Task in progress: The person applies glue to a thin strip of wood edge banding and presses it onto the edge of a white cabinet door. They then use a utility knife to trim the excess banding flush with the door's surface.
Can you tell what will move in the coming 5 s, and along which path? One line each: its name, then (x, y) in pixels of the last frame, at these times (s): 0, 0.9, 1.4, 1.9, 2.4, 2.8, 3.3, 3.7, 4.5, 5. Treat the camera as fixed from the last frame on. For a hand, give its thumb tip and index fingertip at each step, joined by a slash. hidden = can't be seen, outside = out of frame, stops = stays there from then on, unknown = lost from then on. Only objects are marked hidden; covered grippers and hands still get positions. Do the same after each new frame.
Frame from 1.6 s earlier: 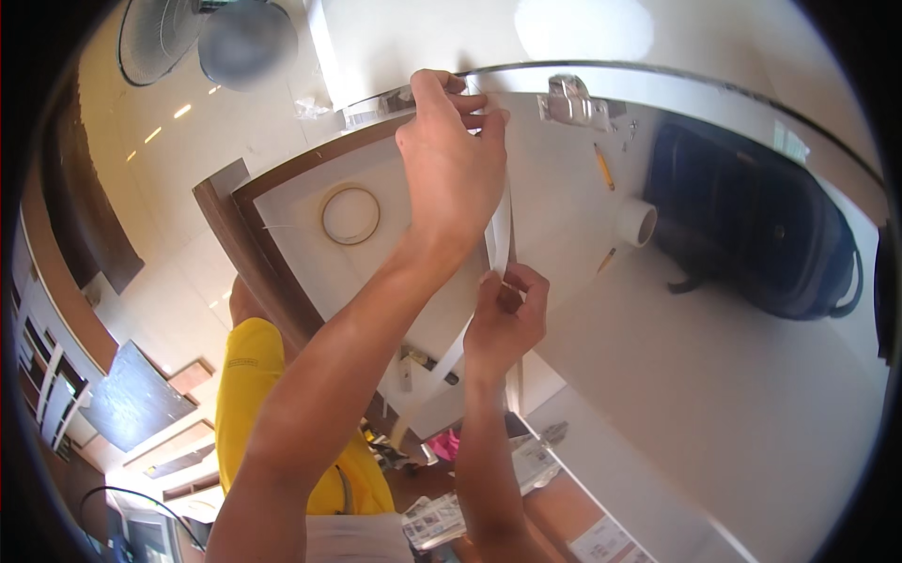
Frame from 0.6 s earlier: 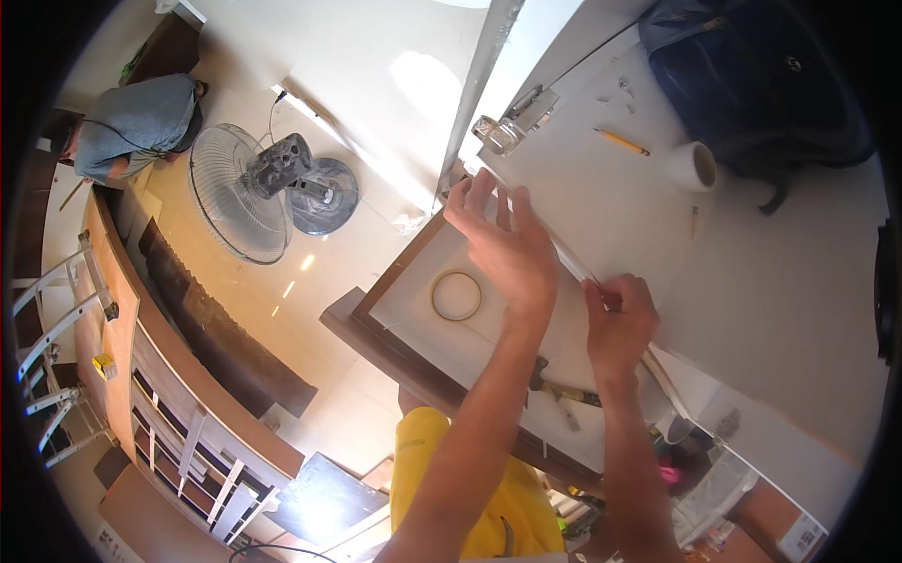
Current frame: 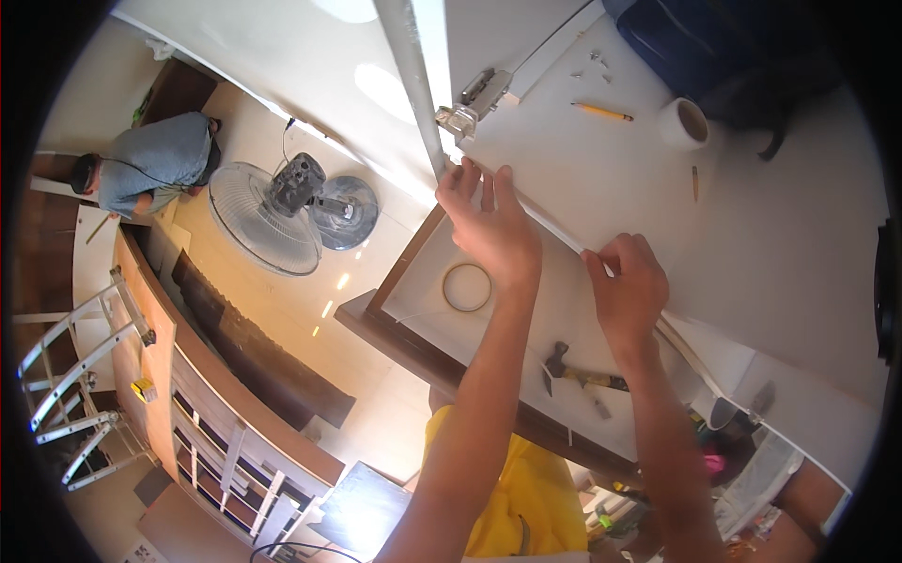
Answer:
white edge banding strip: (676, 349) (611, 331) (609, 325) (613, 326) (611, 315) (615, 317) (614, 279) stops
left hand: (508, 167)/(462, 169) (484, 172)/(499, 145) (476, 168)/(499, 146) (476, 169)/(501, 149) (492, 216)/(533, 186) (497, 215)/(533, 175) (485, 218)/(544, 211) (491, 225)/(545, 208) (563, 225)/(590, 234) (556, 228)/(588, 242)
right hand: (592, 255)/(603, 254) (557, 222)/(547, 207) (555, 226)/(544, 218) (541, 219)/(541, 217) (538, 218)/(538, 211) (546, 220)/(536, 205) (621, 295)/(630, 288) stops

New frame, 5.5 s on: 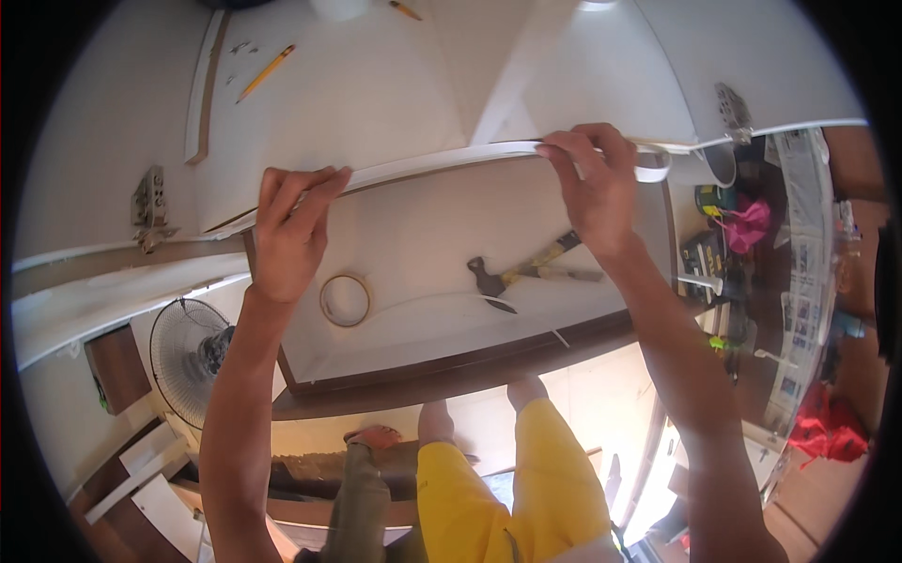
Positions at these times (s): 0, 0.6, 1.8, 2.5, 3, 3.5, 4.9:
white edge banding strip: (472, 155) (456, 155) (446, 161) (555, 147) (560, 145) (561, 144) (546, 146)
left hand: (322, 195)/(347, 171) (310, 193)/(332, 174) (524, 176)/(551, 143) (487, 156)/(528, 141) (482, 153)/(522, 141) (475, 153)/(514, 142) (471, 152)/(516, 136)
right hand: (543, 150)/(547, 143) (547, 150)/(547, 151) (665, 174)/(666, 161) (675, 159)/(691, 156) (674, 145)/(694, 146) (671, 143)/(692, 148) (620, 137)/(643, 147)

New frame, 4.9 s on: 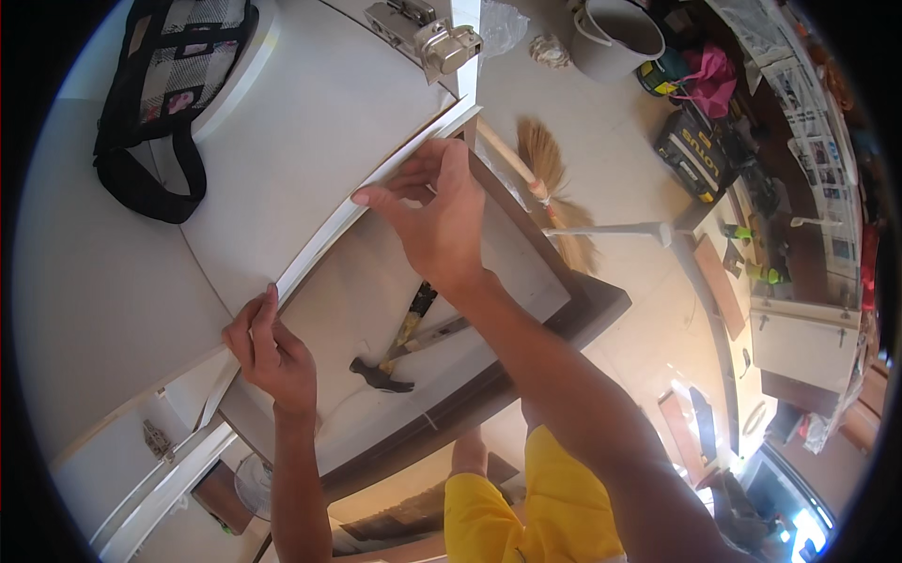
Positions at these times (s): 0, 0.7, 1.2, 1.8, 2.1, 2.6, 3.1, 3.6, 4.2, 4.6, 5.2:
white edge banding strip: (285, 286) (285, 285) (281, 291) (293, 284) (298, 330) (308, 509) (318, 559) (321, 406) (301, 372) (306, 356) (288, 320)
left hand: (261, 318)/(270, 287) (266, 317)/(269, 291) (270, 311)/(247, 293) (264, 311)/(245, 296) (269, 346)/(254, 332) (286, 475)/(270, 472) (311, 548)/(293, 551) (309, 427)/(301, 414) (315, 384)/(301, 376) (303, 376)/(296, 372) (283, 340)/(282, 343)
right hand: (355, 191)/(413, 155) (361, 186)/(418, 170) (358, 197)/(395, 159) (386, 168)/(428, 160) (382, 267)/(455, 241) (392, 517)/(486, 454) (454, 541)/(538, 443) (430, 253)/(464, 204) (439, 170)/(450, 148) (434, 152)/(446, 147) (433, 132)/(444, 133)

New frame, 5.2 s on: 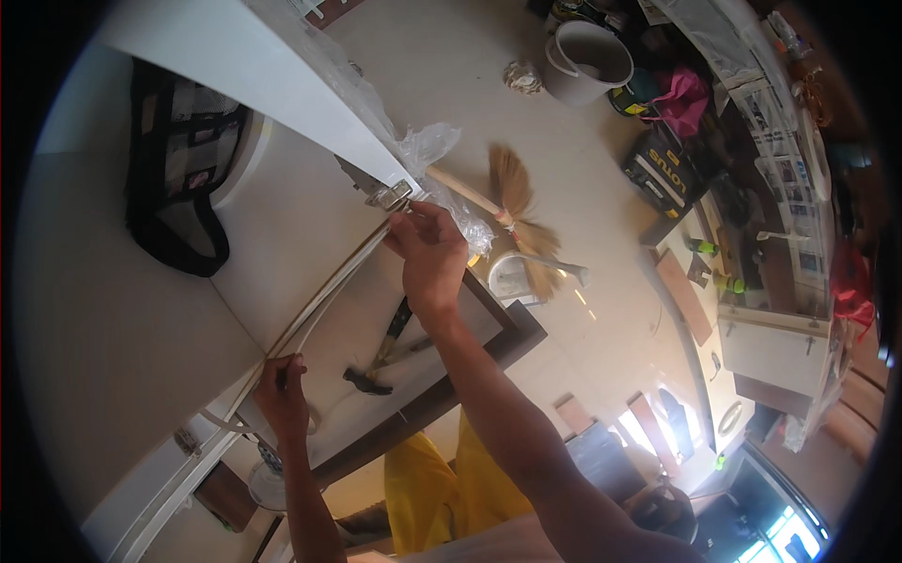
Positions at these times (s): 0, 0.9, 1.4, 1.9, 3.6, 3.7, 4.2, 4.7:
white edge banding strip: (300, 346) (299, 337) (291, 334) (299, 322) (298, 365) (305, 347) (294, 333) (297, 326)
left hand: (294, 358)/(293, 360) (294, 351)/(294, 353) (293, 339)/(293, 343) (299, 329)/(299, 334) (267, 439)/(263, 437) (259, 442)/(255, 439) (240, 416)/(230, 417) (235, 411)/(226, 413)
right hand: (397, 213)/(407, 206) (395, 207)/(408, 207) (404, 196)/(412, 197) (393, 203)/(418, 195) (424, 169)/(429, 175) (451, 154)/(458, 159) (454, 157)/(462, 152) (469, 152)/(477, 145)

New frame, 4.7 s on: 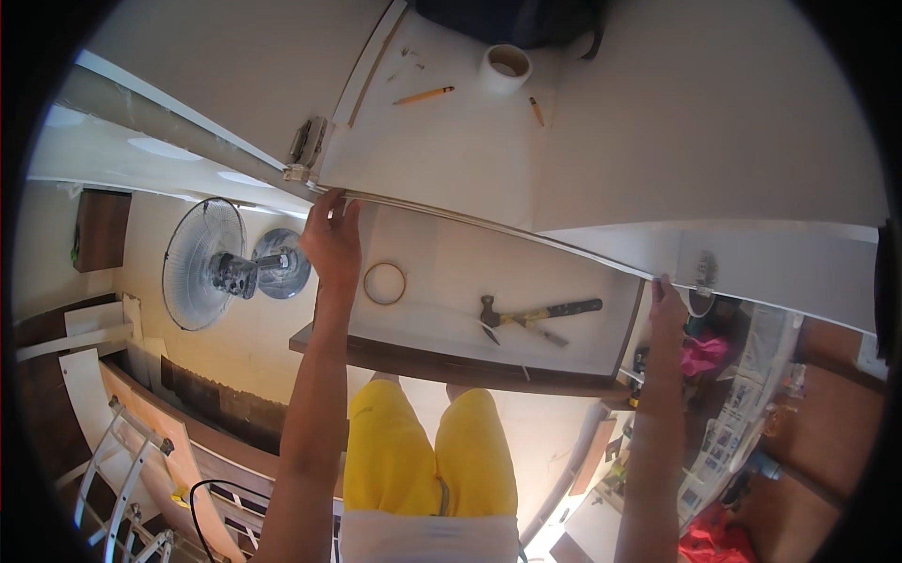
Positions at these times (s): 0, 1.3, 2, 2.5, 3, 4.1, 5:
white edge banding strip: (500, 229) (536, 213) (530, 203) (526, 205) (522, 209) (528, 217) (493, 225)
left hand: (355, 200)/(340, 188) (358, 184)/(356, 188) (347, 176)/(347, 186) (343, 176)/(335, 188) (334, 182)/(336, 188) (335, 182)/(334, 187) (317, 205)/(320, 205)
right hand: (659, 279)/(660, 279) (677, 272)/(678, 265) (686, 265)/(679, 266) (691, 268)/(678, 268) (679, 274)/(676, 269) (680, 274)/(678, 271) (670, 288)/(663, 286)

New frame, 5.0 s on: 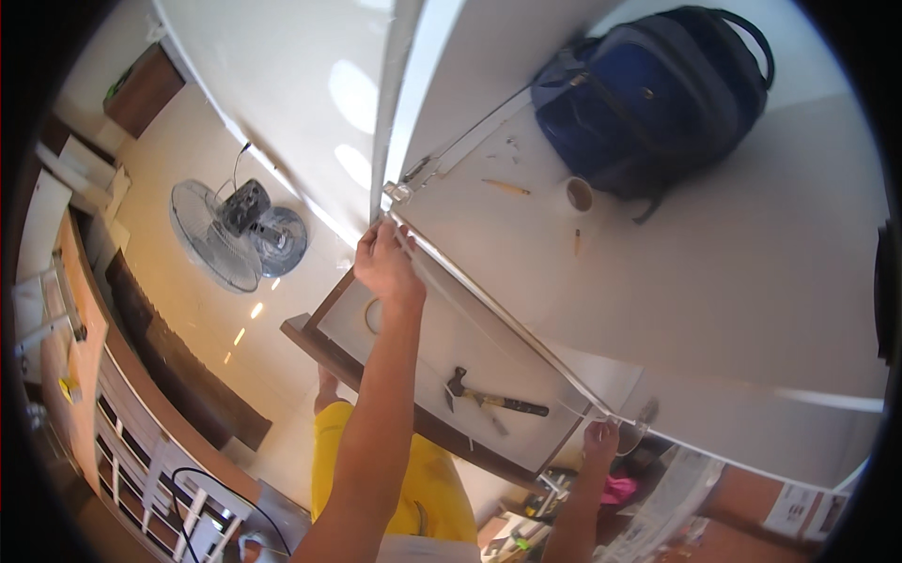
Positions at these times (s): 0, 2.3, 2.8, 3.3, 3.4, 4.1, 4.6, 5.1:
white edge banding strip: (500, 312) outside outside (470, 545) (467, 544) (490, 540) stops
left hand: (385, 221)/(384, 221) outside outside (472, 546)/(471, 545) (468, 545)/(468, 544) (459, 558)/(464, 557) (458, 556)/(466, 560) (459, 558)/outside
right hand: (612, 421)/(607, 417) outside outside outside outside outside outside outside/(432, 562)

